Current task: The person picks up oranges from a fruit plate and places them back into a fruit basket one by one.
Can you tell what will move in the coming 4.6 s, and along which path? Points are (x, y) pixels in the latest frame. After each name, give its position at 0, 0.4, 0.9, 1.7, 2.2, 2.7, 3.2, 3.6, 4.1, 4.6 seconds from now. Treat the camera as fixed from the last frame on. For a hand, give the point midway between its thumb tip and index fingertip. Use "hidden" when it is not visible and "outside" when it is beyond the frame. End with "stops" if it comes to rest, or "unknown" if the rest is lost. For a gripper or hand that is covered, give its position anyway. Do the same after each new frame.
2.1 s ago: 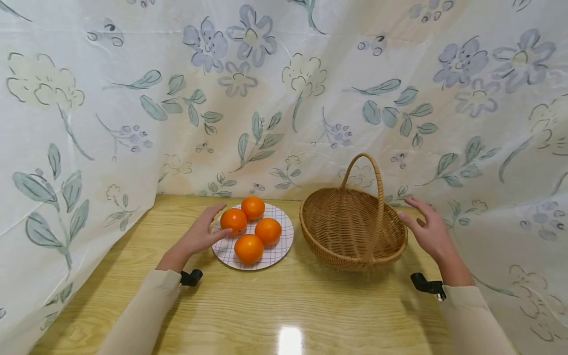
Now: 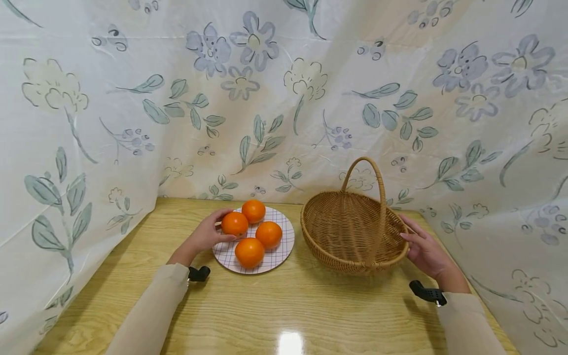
orange: (234, 225) (235, 223) (234, 221) (252, 213) (273, 209) (289, 205) (313, 201) (331, 196) (348, 190) (355, 195)
left hand: (236, 224) (235, 222) (234, 219) (252, 214) (273, 208) (290, 203) (314, 199) (333, 192) (349, 187) (357, 193)

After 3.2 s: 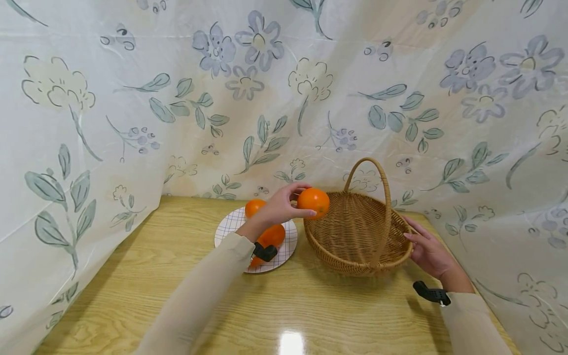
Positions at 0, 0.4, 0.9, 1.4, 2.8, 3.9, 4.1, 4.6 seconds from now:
orange: (313, 203) (330, 198) (349, 192) (357, 198) (352, 218) (343, 236) stops
left hand: (317, 201) (335, 194) (353, 190) (361, 196) (359, 218) (359, 203) (348, 206) (316, 208)

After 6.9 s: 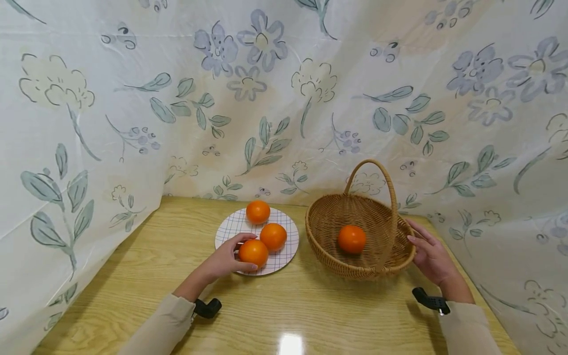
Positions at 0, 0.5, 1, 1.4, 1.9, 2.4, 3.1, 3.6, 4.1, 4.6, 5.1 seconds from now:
orange: (254, 254) (249, 257) (250, 251) (262, 237) (270, 232) (272, 227) (295, 218) (310, 208) (328, 206) (339, 206) (340, 208)
left hand: (259, 252) (255, 255) (256, 250) (266, 238) (276, 229) (285, 223) (308, 214) (323, 206) (341, 203) (351, 203) (352, 208)
right hand: (410, 228) (412, 232) (412, 232) (409, 225) (411, 230) (414, 240) stops

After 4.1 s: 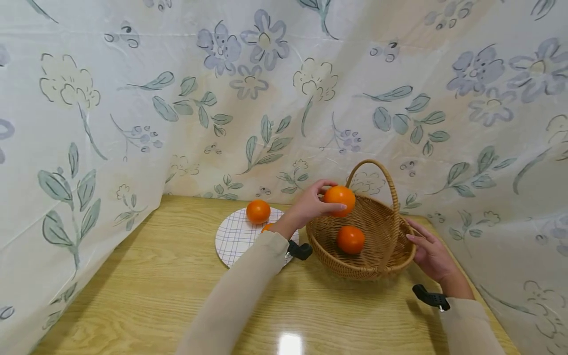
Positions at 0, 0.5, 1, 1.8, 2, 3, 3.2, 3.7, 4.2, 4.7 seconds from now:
orange: (339, 201) (348, 200) (348, 202) (350, 209) (350, 210) (366, 243) stops
left hand: (344, 197) (352, 196) (354, 200) (357, 208) (356, 210) (357, 202) (357, 201) (339, 202) (315, 206) (295, 212)

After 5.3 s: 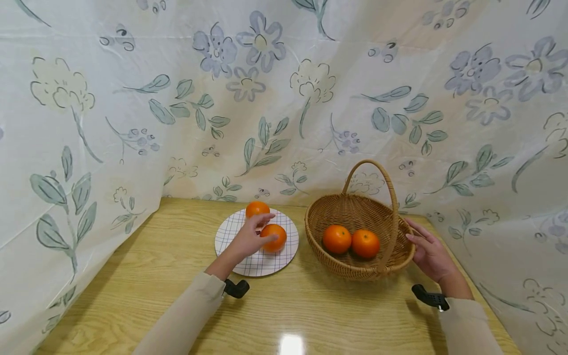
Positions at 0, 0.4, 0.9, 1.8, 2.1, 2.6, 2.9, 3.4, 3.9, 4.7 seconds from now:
orange: (273, 238) (273, 238) (269, 242) (269, 242) (269, 241) (273, 234) (278, 229) (291, 219) (304, 211) (328, 202)
left hand: (278, 226) (277, 230) (276, 237) (275, 240) (275, 238) (279, 231) (284, 226) (297, 217) (310, 207) (331, 196)

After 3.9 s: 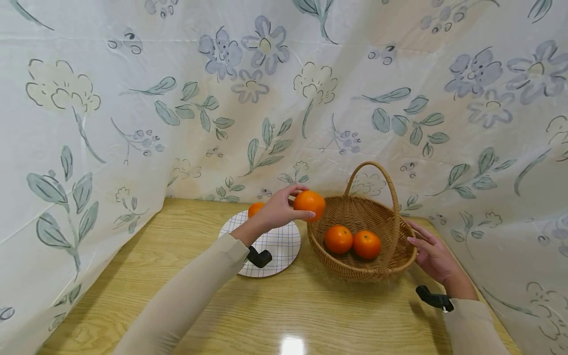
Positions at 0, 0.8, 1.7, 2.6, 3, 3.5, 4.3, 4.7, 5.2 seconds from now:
orange: (310, 206) (331, 198) (344, 197) (347, 203) (346, 211) (350, 214) (364, 233) stops
left hand: (314, 203) (334, 193) (348, 193) (351, 202) (351, 209) (350, 206) (355, 198) (347, 200) (327, 195)

